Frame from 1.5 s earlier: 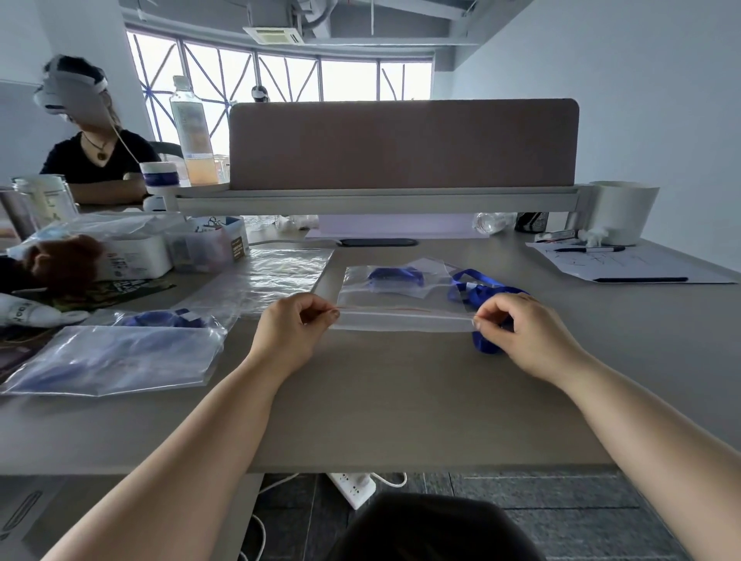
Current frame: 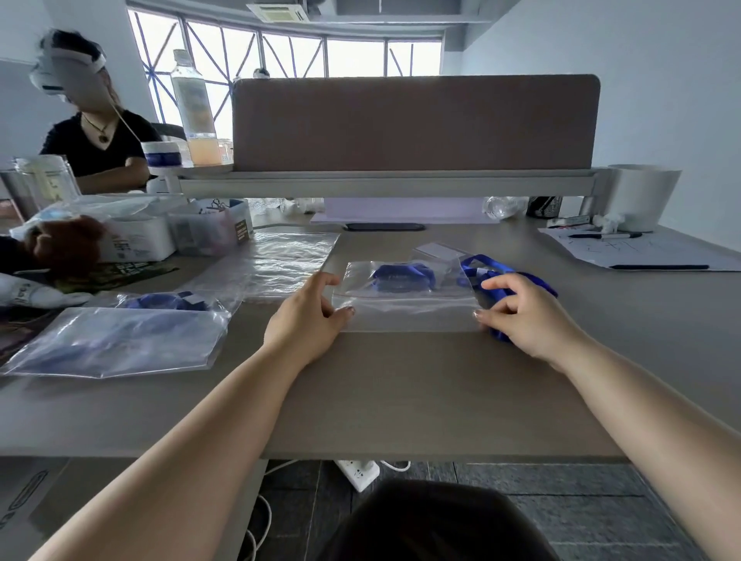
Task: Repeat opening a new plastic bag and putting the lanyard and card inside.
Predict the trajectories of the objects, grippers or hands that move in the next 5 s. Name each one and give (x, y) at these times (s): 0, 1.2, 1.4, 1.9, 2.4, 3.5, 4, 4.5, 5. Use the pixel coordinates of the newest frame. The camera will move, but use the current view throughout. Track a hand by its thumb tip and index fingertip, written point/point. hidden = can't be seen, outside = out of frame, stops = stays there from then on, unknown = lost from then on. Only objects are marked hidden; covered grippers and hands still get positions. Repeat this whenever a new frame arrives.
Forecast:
clear zip bag packed with lanyard and card: (405, 296) (411, 308) (415, 306) (416, 310) (413, 313) (274, 295) (157, 327) (159, 331) (125, 337)
left hand: (351, 303)/(339, 277) (350, 298)/(347, 301) (358, 292)/(346, 289) (353, 286)/(346, 298) (359, 305)/(349, 303) (189, 272)/(184, 253) (49, 310)/(67, 302) (63, 304)/(74, 299) (272, 303)/(281, 290)
right hand: (471, 311)/(479, 285) (472, 305)/(471, 303) (474, 294)/(475, 313) (476, 291)/(484, 304) (476, 300)/(478, 309) (329, 295)/(343, 259) (200, 315)/(208, 295) (212, 313)/(227, 295) (323, 309)/(318, 301)

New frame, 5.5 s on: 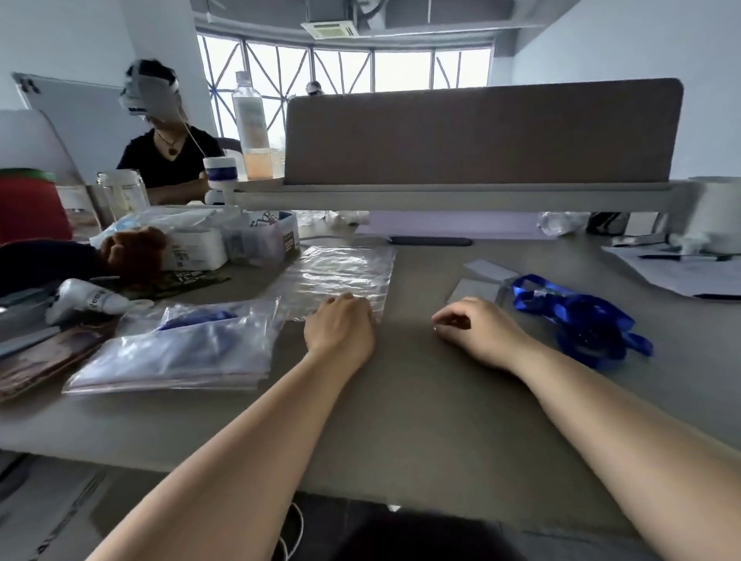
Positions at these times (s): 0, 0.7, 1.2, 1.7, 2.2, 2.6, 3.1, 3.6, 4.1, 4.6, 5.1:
clear zip bag with red seal: (338, 278) (341, 278) (408, 279) (432, 288) (434, 283) (438, 280) (437, 280) (436, 278) (440, 290) (442, 289) (424, 275)
left hand: (367, 315)/(367, 311) (363, 309)/(369, 312) (461, 306)/(461, 299) (429, 309)/(426, 313) (445, 310)/(448, 311) (447, 306)/(447, 306) (450, 305)/(449, 303) (446, 305)/(445, 305) (389, 273)/(397, 277) (391, 271)/(400, 270) (369, 250)/(377, 239)
right hand: (434, 328)/(431, 321) (436, 328)/(432, 326) (469, 288)/(464, 307) (496, 263)/(481, 296) (468, 291)/(465, 300) (452, 293)/(455, 307) (456, 296)/(452, 308) (454, 298)/(450, 303) (479, 300)/(482, 313) (480, 296)/(478, 305) (486, 312)/(492, 310)

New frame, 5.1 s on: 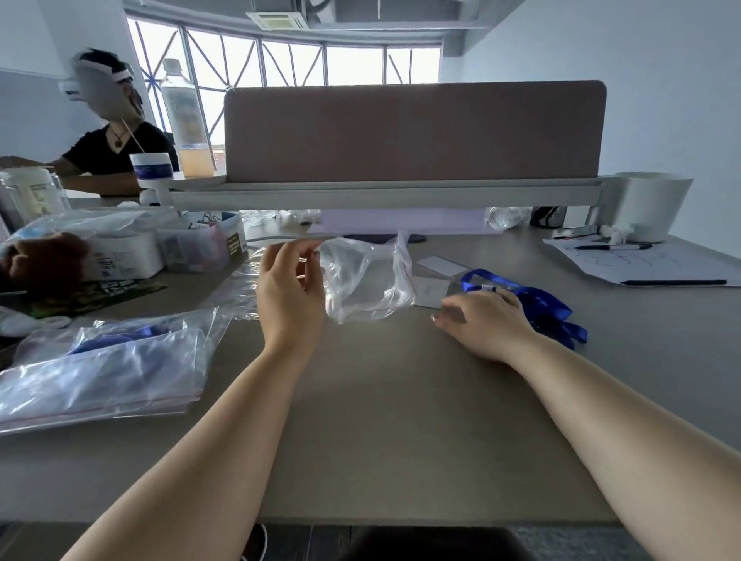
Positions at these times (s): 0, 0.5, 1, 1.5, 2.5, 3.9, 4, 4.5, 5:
clear zip bag with red seal: (365, 278) (368, 270) (400, 268) (389, 264) stops
card in clear badge holder: (430, 291) (428, 293) (449, 331) (456, 331) (421, 279) (446, 317) (451, 319) (430, 302) (403, 268)
blue lanyard: (515, 295) (515, 295) (515, 295) (490, 285) (512, 292) (486, 285) (489, 283) (478, 268) (446, 296)
left hand: (311, 252)/(320, 241) (299, 248)/(302, 236) (367, 278)/(371, 269) (463, 356)/(455, 322) (392, 286)/(387, 275) (447, 295)/(431, 277) (437, 295)/(439, 285) (399, 280)/(406, 275) (367, 260)/(368, 257)
right hand: (434, 309)/(442, 307) (424, 324)/(426, 300) (497, 306)/(488, 301) (492, 282)/(485, 277) (493, 279)/(485, 272) (456, 283)/(442, 276) (455, 282)/(449, 275) (487, 262)/(476, 258) (440, 313)/(432, 314)

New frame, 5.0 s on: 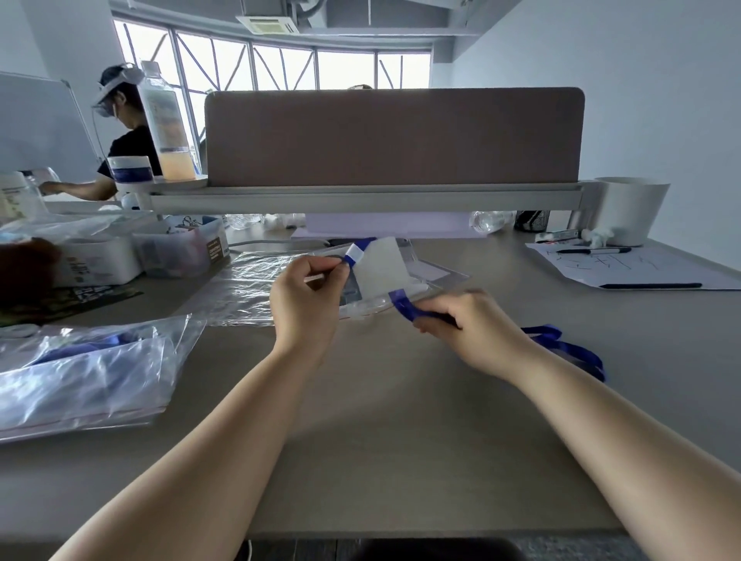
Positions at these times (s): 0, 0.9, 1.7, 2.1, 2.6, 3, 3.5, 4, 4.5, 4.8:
clear zip bag with red seal: (343, 282) (343, 282) (343, 282) (343, 282) (343, 282) (343, 282) (376, 279) (396, 284) (387, 285) (378, 283)
card in clear badge holder: (380, 273) (413, 295) (400, 299) (414, 322) (413, 324) (426, 326) (424, 332) (438, 297) (446, 298) (417, 292)
blue lanyard: (405, 303) (428, 299) (411, 301) (426, 327) (426, 332) (434, 331) (430, 335) (446, 305) (449, 296) (417, 291)
left hand: (342, 265)/(342, 262) (371, 283)/(374, 278) (368, 287)/(370, 285) (387, 296)/(392, 294) (403, 316)/(385, 285) (349, 310)/(333, 282) (353, 287)/(358, 284) (383, 297)/(389, 284) (415, 308)/(426, 300) (389, 297)/(408, 281)
right hand: (415, 319)/(407, 320) (462, 259)/(455, 260) (414, 300)/(423, 298) (426, 292)/(435, 282) (427, 292)/(423, 294) (440, 290)/(440, 297) (432, 296)/(436, 309) (461, 274)/(461, 289) (463, 279)/(463, 287) (442, 284)/(425, 273)

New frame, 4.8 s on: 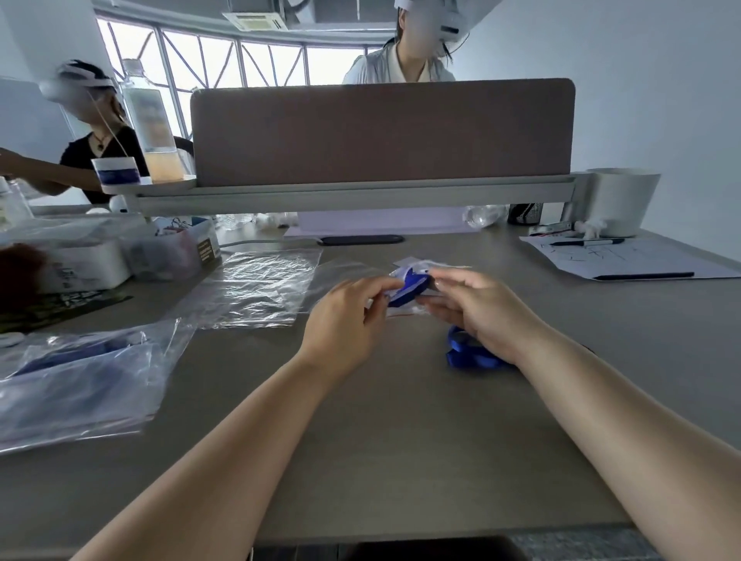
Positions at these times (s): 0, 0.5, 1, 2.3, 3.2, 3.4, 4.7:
clear zip bag with red seal: (370, 281) (369, 284) (372, 287) (378, 167) (384, 130) (380, 250) (379, 372)
card in clear badge holder: (411, 289) (401, 305) (391, 303) (399, 275) (386, 229) (395, 274) (386, 297)
blue lanyard: (411, 288) (403, 306) (385, 307) (365, 277) (376, 228) (382, 277) (380, 297)
left hand: (383, 295)/(401, 278) (393, 329)/(415, 276) (375, 303)/(394, 271) (295, 97)/(301, 84) (293, 87)/(298, 78) (306, 254)/(315, 247) (321, 380)/(315, 385)
right hand: (436, 280)/(419, 269) (422, 311)/(417, 299) (420, 301)/(408, 291) (475, 88)/(471, 86) (491, 83)/(485, 81) (481, 243)/(476, 240) (476, 372)/(475, 372)

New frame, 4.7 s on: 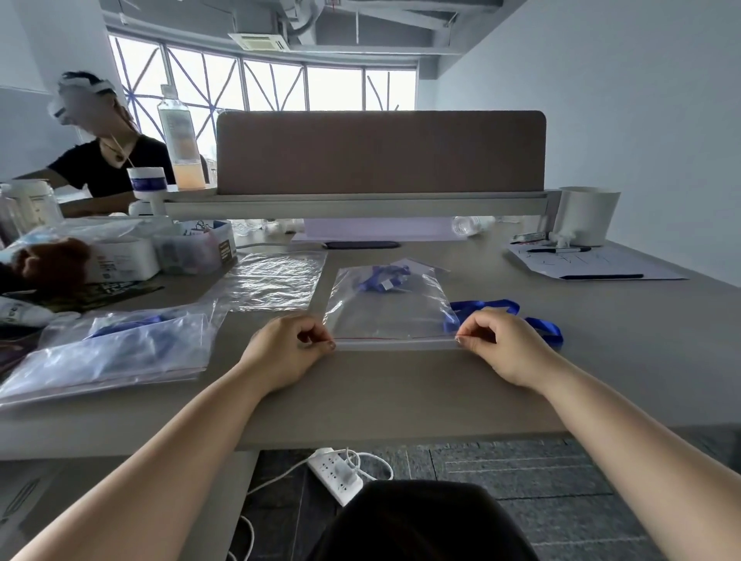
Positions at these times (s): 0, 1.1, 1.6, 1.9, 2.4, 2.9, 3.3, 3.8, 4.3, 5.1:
clear zip bag with red seal: (388, 305) (395, 324) (395, 329) (393, 323) (390, 312) (392, 312) (390, 311) (388, 305) (396, 300) (394, 298)
left hand: (335, 347)/(331, 348) (387, 291)/(378, 268) (388, 294)/(379, 275) (377, 273)/(370, 252) (372, 323)/(371, 304) (370, 306)/(372, 294) (370, 367)/(372, 348) (365, 333)/(361, 330) (372, 330)/(370, 326) (361, 331)/(360, 329)
right hand: (457, 340)/(456, 340) (392, 289)/(400, 265) (393, 289)/(400, 272) (404, 273)/(403, 257) (402, 318)/(398, 298) (415, 303)/(403, 291) (416, 361)/(408, 346) (425, 333)/(421, 332) (378, 337)/(377, 321) (372, 332)/(375, 332)

